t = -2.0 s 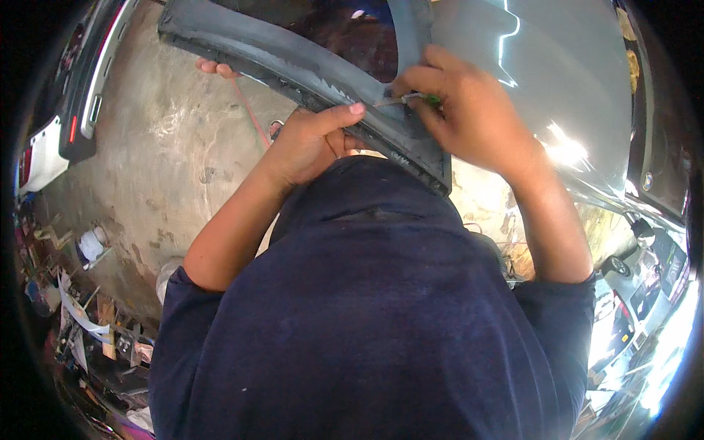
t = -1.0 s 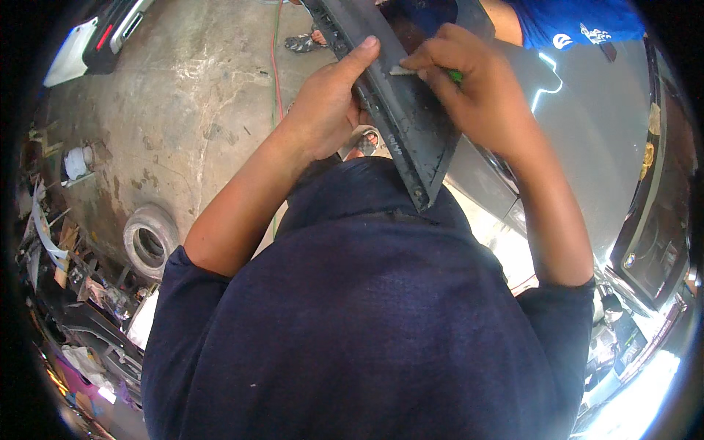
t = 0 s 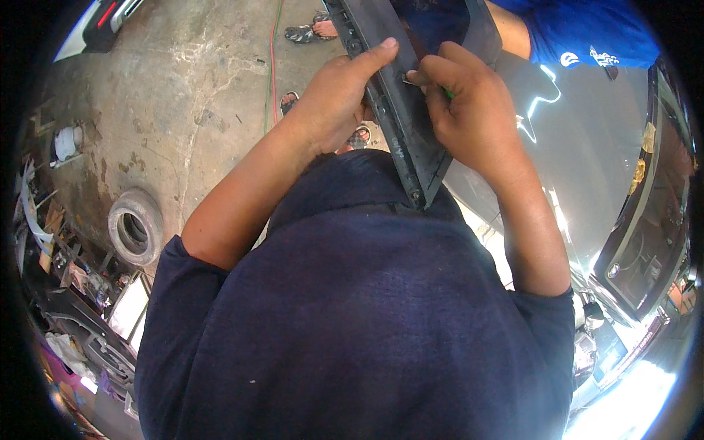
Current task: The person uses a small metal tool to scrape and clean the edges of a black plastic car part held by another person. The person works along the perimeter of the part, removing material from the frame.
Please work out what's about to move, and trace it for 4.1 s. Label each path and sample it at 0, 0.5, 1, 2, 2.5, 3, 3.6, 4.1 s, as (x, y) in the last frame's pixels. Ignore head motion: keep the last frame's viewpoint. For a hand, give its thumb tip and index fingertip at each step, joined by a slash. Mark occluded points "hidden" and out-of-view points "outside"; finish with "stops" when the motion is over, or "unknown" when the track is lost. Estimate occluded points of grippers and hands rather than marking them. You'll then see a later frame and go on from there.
metal utility knife with green slider: (443, 90) (444, 114) (443, 73) (465, 113) (454, 127) (444, 118) (453, 114) (444, 159)
left hand: (387, 43)/(405, 62) (388, 46)/(403, 62) (389, 44)/(407, 63) (391, 43)/(407, 62) (383, 39)/(396, 63) (372, 40)/(388, 57) (375, 36)/(389, 56) (359, 38)/(376, 58)
right hand: (434, 85)/(421, 81) (440, 110)/(429, 104) (432, 72)/(418, 67) (446, 113)/(433, 106) (443, 124)/(432, 117) (429, 115)/(416, 108) (439, 111)/(428, 103) (430, 149)/(419, 145)

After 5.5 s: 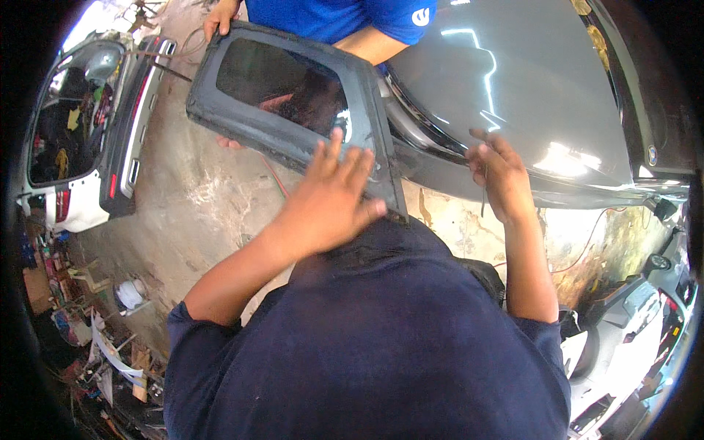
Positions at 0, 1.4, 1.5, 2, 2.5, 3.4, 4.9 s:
black-framed car quarter window: (297, 104) (305, 89) (310, 91) (316, 99) (312, 99) (304, 88) (310, 87)
metal utility knife with green slider: (485, 176) (436, 179) (439, 184) (443, 204) (454, 223) (439, 221) (454, 211)
left hand: (378, 200)/(371, 156) (373, 150)/(375, 138) (373, 158)/(381, 143) (371, 177)/(378, 167) (384, 159)/(402, 141) (373, 168)/(378, 161) (405, 128)/(412, 128)
right hand: (479, 146)/(471, 133) (428, 185)/(417, 165) (430, 187)/(420, 168) (431, 205)/(429, 181) (443, 220)/(450, 194) (423, 218)/(434, 193) (443, 214)/(448, 189)

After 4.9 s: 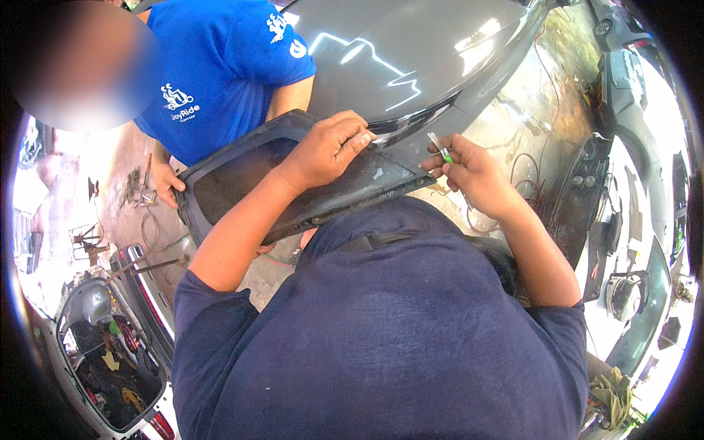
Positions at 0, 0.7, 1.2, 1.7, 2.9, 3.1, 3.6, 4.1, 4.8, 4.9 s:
black-framed car quarter window: (282, 179) (278, 181) (279, 183) (279, 187) (271, 184) (272, 186) (270, 187) (265, 186) (270, 185) (271, 183)
metal utility knife with green slider: (449, 161) (444, 165) (439, 171) (442, 161) (407, 167) (414, 175) (404, 171) (397, 166) (398, 166) (415, 168)
left hand: (367, 144)/(370, 139) (378, 166)/(380, 155) (390, 166)/(390, 142) (376, 113)/(368, 119) (376, 181)/(380, 147) (376, 184)/(382, 150) (373, 185)/(379, 150) (369, 180)/(373, 146) (373, 179)/(375, 143) (380, 175)/(376, 143)
right hand: (445, 170)/(431, 151) (440, 173)/(432, 159) (442, 181)/(429, 161) (444, 170)/(437, 156) (418, 184)/(407, 173) (422, 187)/(410, 175) (416, 177)/(406, 171) (410, 174)/(401, 165) (408, 170)/(398, 162) (420, 163)/(408, 153)

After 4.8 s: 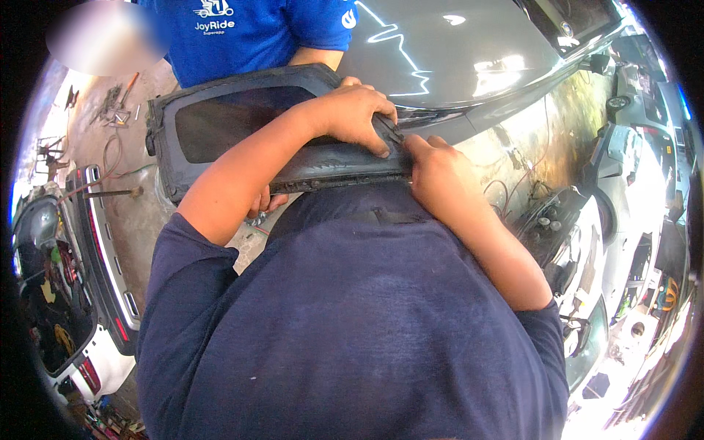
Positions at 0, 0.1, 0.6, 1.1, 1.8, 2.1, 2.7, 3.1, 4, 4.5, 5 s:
black-framed car quarter window: (268, 130) (269, 128) (278, 129) (280, 127) (278, 135) (282, 127) (276, 124) (264, 125) (257, 121) (262, 118) (266, 116)
metal utility knife with green slider: (410, 152) (429, 160) (466, 159) (459, 161) (441, 175) (446, 164) (445, 160) (426, 136) (313, 139) (270, 151) (276, 149)
left hand: (378, 157)/(389, 124) (386, 155)/(390, 123) (392, 123)/(394, 105) (367, 99)/(357, 97) (353, 144)/(350, 111) (392, 174)/(392, 145) (416, 216)/(420, 180) (345, 177)/(345, 144) (193, 175)/(188, 156) (217, 174)/(214, 163) (199, 161)/(195, 161)
right hand: (419, 160)/(411, 149) (436, 156)/(427, 143) (469, 162)/(464, 143) (461, 164)/(457, 144) (446, 177)/(435, 157) (447, 171)/(438, 151) (443, 164)/(434, 142) (429, 142)/(417, 121) (321, 143)/(299, 133) (273, 150)/(254, 148) (285, 151)/(267, 144)

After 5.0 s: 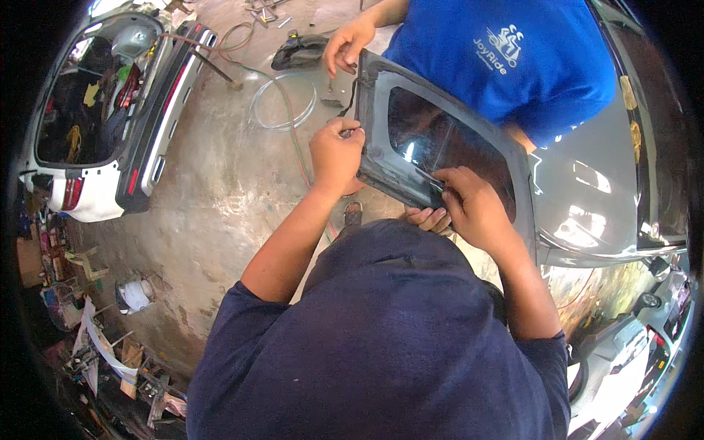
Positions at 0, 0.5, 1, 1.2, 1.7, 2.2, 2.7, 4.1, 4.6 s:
black-framed car quarter window: (442, 148) (440, 151) (440, 148) (441, 149) (442, 148) (441, 145) (438, 135) (433, 127) (434, 130)
metal utility knife with green slider: (443, 187) (446, 188) (445, 186) (443, 187) (443, 184) (442, 163) (396, 114) (391, 145) (395, 148)
left hand: (360, 130)/(354, 126) (356, 120)/(349, 119) (357, 115)/(360, 119) (358, 112)/(361, 118) (358, 124)/(347, 129) (356, 89)/(342, 77) (361, 79)/(349, 76) (345, 130)/(339, 126) (366, 144)/(362, 130)
right hand: (449, 195)/(439, 177) (452, 194)/(442, 176) (449, 193)/(439, 174) (448, 192)/(438, 175) (449, 190)/(436, 172) (446, 169)/(436, 152) (400, 115)/(390, 108) (403, 153)/(385, 141) (404, 153)/(389, 143)

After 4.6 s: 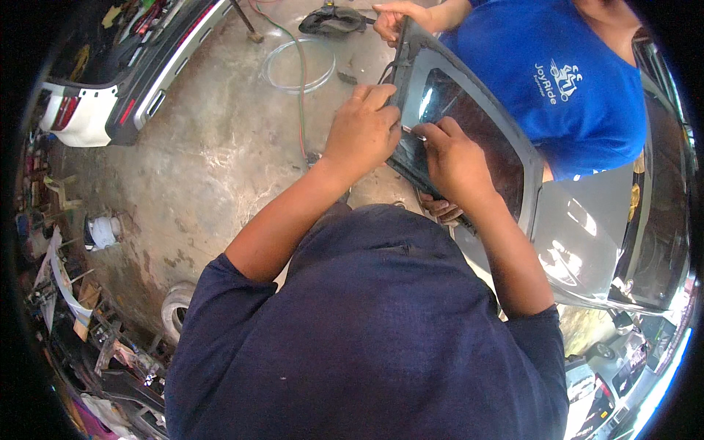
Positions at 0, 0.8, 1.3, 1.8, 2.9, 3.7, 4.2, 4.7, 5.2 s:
metal utility knife with green slider: (422, 137) (416, 133) (412, 131) (415, 137) (418, 125) (423, 127) (449, 155) (445, 190) (454, 196)
left hand: (395, 126)/(395, 111) (355, 81)/(346, 71) (401, 136)/(405, 125) (404, 136)/(407, 122) (405, 131)/(403, 125) (407, 136)/(407, 130) (401, 130)/(392, 112) (437, 156)/(433, 149) (451, 159)/(444, 152)
right hand: (431, 145)/(418, 131) (422, 142)/(409, 128) (416, 137)/(410, 127) (421, 143)/(413, 131) (422, 131)/(415, 116) (425, 126)/(414, 118) (443, 133)/(432, 123) (439, 182)/(432, 162) (462, 185)/(454, 175)

